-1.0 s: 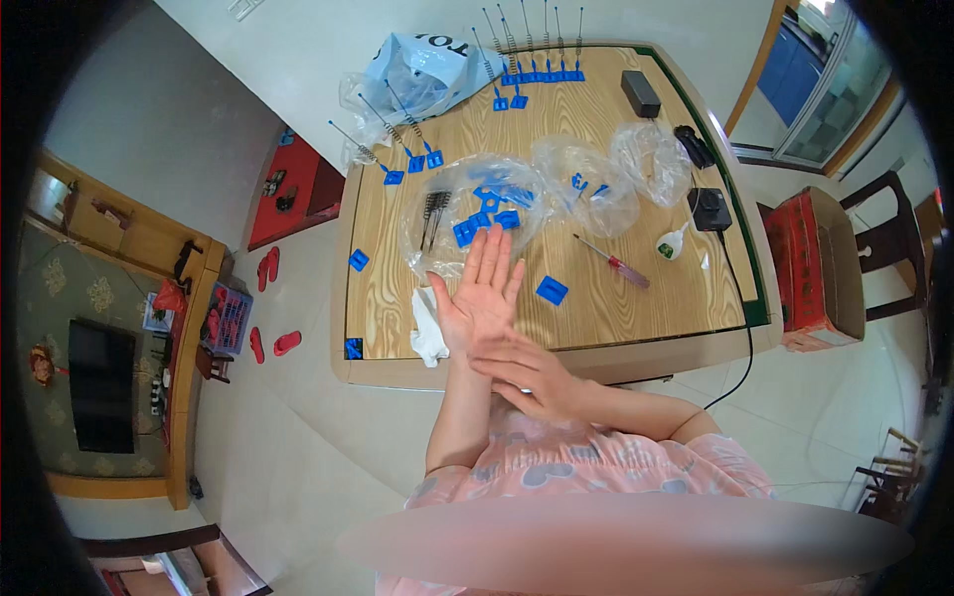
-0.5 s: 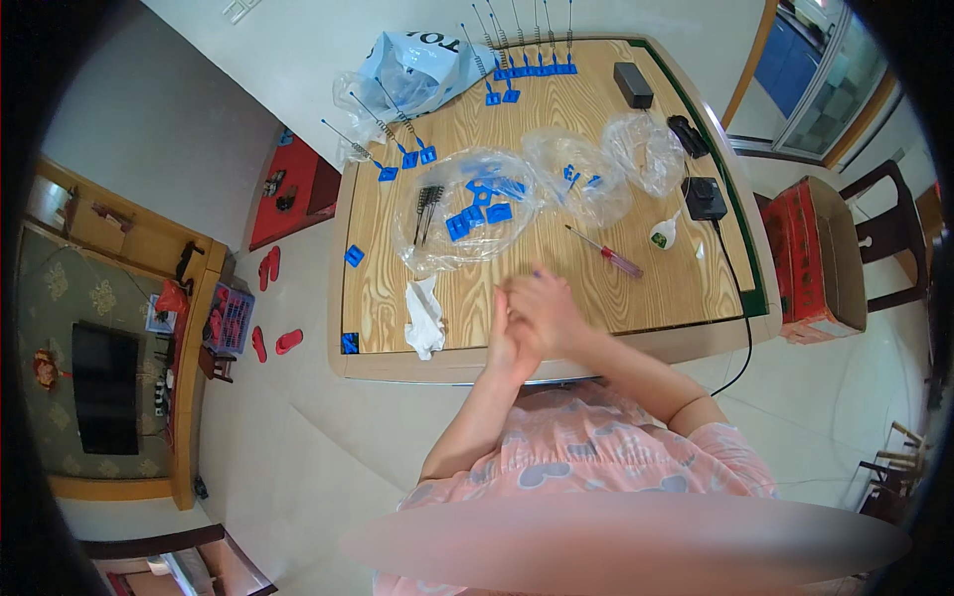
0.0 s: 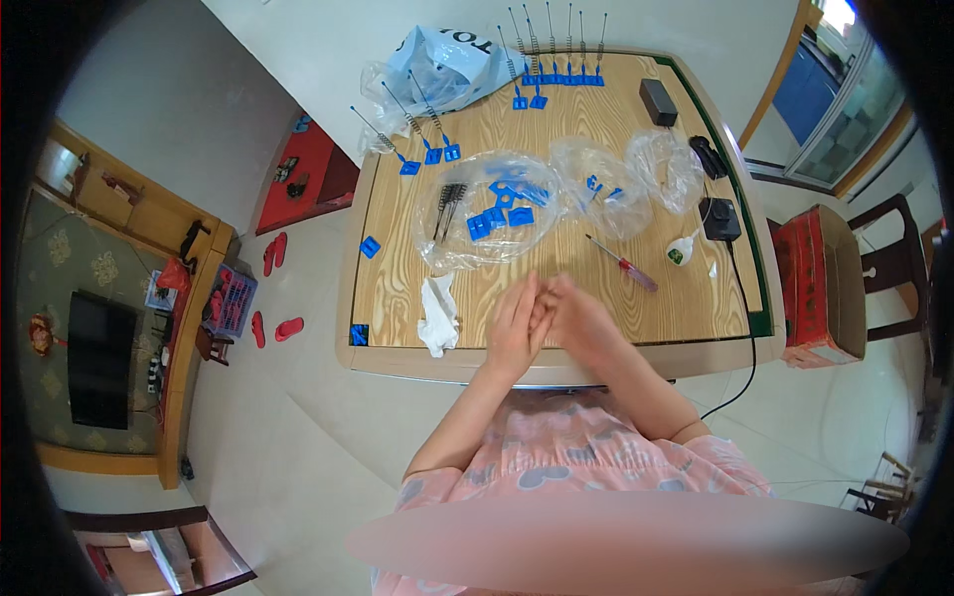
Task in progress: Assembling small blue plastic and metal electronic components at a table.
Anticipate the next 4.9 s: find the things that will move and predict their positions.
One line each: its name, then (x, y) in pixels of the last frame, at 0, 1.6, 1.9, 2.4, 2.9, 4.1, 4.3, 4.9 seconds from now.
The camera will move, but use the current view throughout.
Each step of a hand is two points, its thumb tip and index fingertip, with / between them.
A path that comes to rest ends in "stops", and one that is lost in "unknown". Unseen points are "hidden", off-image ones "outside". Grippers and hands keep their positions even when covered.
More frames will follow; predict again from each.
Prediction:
small square blue plastic base: hidden (560, 285) (560, 288) (560, 288) (543, 292) (526, 300) (527, 300) (517, 305)
left hand: (544, 310)/(528, 273) (476, 308)/(475, 297) (497, 306)/(501, 297) (498, 295)/(490, 263) (512, 301)/(514, 294) (523, 321)/(508, 281) (525, 319)/(510, 278) (523, 304)/(520, 287)
right hand: (565, 273)/(539, 283) (577, 280)/(579, 272) (578, 270)/(562, 262) (549, 314)/(517, 308) (553, 304)/(557, 278) (546, 316)/(548, 284) (543, 317)/(544, 280) (528, 324)/(528, 295)

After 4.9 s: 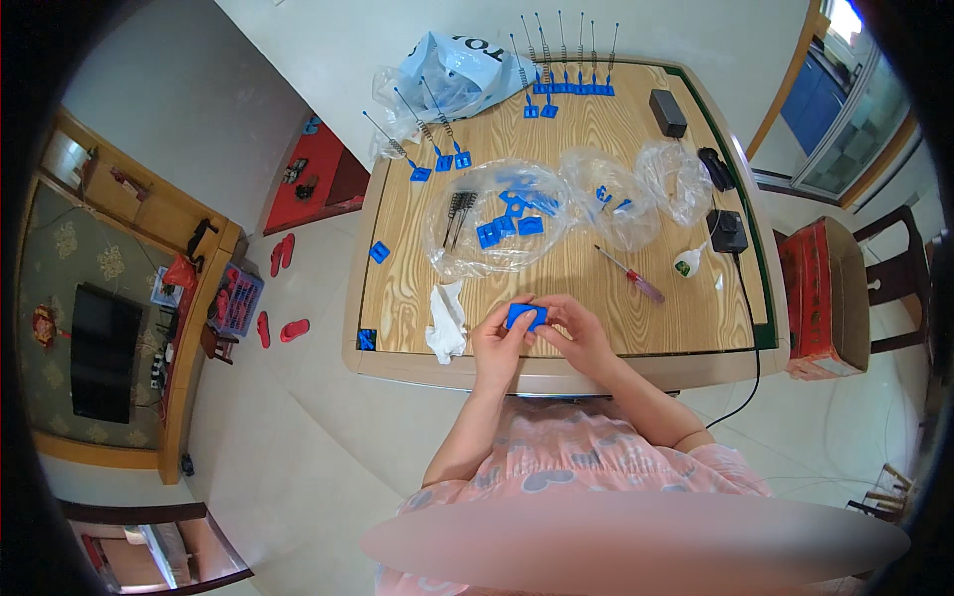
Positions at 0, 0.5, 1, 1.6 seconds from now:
left hand: (532, 314)/(529, 296) (527, 309)/(530, 293) (506, 300)/(519, 291) (504, 303)/(520, 283)
right hand: (536, 333)/(537, 304) (542, 314)/(539, 307) (542, 306)/(533, 303) (523, 321)/(523, 303)

